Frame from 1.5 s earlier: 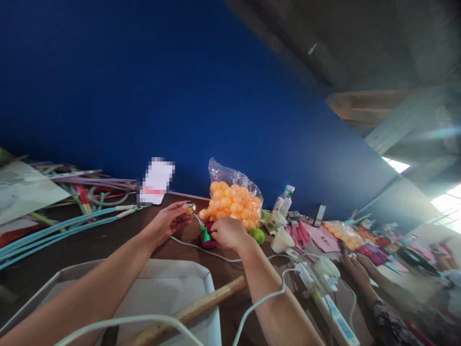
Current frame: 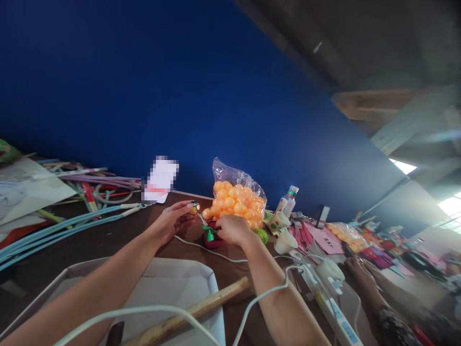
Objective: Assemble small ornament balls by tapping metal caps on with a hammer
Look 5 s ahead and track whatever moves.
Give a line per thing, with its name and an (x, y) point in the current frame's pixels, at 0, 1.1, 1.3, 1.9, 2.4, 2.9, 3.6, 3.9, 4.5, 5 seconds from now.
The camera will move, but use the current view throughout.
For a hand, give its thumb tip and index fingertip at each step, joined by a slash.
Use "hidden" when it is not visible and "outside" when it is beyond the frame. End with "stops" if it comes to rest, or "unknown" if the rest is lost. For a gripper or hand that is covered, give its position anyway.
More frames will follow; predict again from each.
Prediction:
small ornament ball with shiny metal cap: (194, 207) (195, 207) (195, 207) (194, 206) (194, 206) (194, 207) (192, 206) (186, 202) (176, 197) (196, 205)
left hand: (193, 207)/(193, 203) (194, 208)/(194, 204) (194, 208)/(194, 204) (192, 206)/(192, 203) (191, 206)/(192, 204) (191, 206)/(191, 204) (189, 205)/(190, 203) (182, 200)/(183, 200) (176, 194)/(175, 194) (195, 205)/(195, 202)
right hand: (221, 233)/(216, 234) (222, 229)/(220, 231) (222, 228)/(220, 230) (222, 228)/(219, 226) (220, 227)/(218, 227) (216, 227)/(218, 229) (217, 225)/(215, 226) (215, 225)/(214, 226) stops

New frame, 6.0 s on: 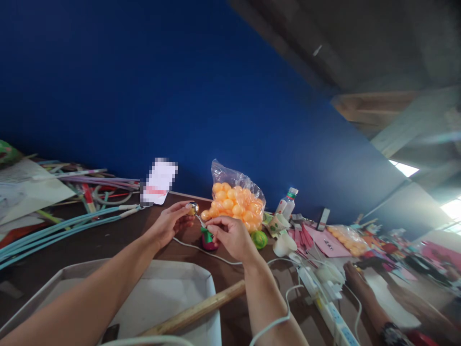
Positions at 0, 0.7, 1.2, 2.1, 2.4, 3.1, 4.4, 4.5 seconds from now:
left hand: (191, 207)/(191, 205) (192, 207)/(192, 205) (192, 207)/(192, 205) (193, 208)/(192, 205) (187, 200)/(184, 195) (193, 201)/(192, 196) (199, 210)/(198, 207) (199, 209)/(198, 207)

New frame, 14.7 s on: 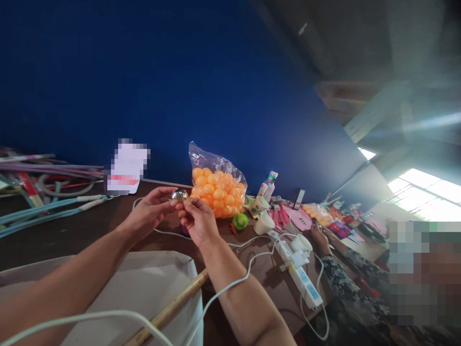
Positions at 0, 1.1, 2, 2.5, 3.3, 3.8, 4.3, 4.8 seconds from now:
wooden-handled hammer: (167, 313) (167, 313) (167, 313) (167, 313) (167, 313) (167, 313) (167, 313) (182, 302)
right hand: (183, 201)/(186, 203) (183, 198)/(186, 204) (184, 197)/(190, 203) (186, 197)/(189, 199) (182, 200)/(188, 199) (179, 203)/(185, 201) (179, 203)/(183, 201) (141, 329)/(148, 297)

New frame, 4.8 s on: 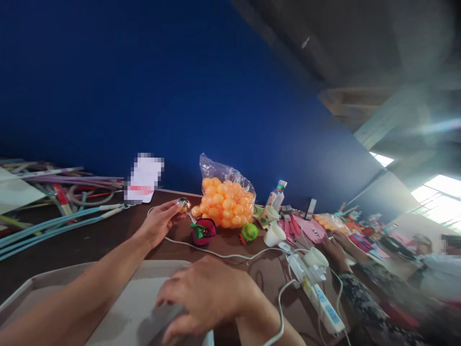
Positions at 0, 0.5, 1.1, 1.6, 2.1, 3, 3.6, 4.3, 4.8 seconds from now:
small ornament ball with shiny metal cap: (184, 206) (180, 202) (180, 203) (180, 202) (181, 202) (182, 203) (178, 199) (174, 200) (174, 200)
wooden-handled hammer: (196, 315) (202, 309) (194, 257) (218, 247) (211, 253) (208, 252) (201, 258) (187, 310) outside
left hand: (186, 204)/(185, 202) (181, 201)/(180, 200) (180, 200)/(180, 201) (174, 200)/(179, 199) (177, 200)/(180, 198) (180, 200)/(180, 199) (174, 198)/(175, 197) (170, 199)/(172, 197) (168, 199)/(172, 198)
right hand: (156, 341)/(161, 307) (165, 343)/outside (189, 269)/(185, 265) (207, 230)/(204, 238) (197, 233)/(195, 239) (195, 235)/(190, 237) (185, 255)/(179, 251) outside (207, 237)/(204, 237)

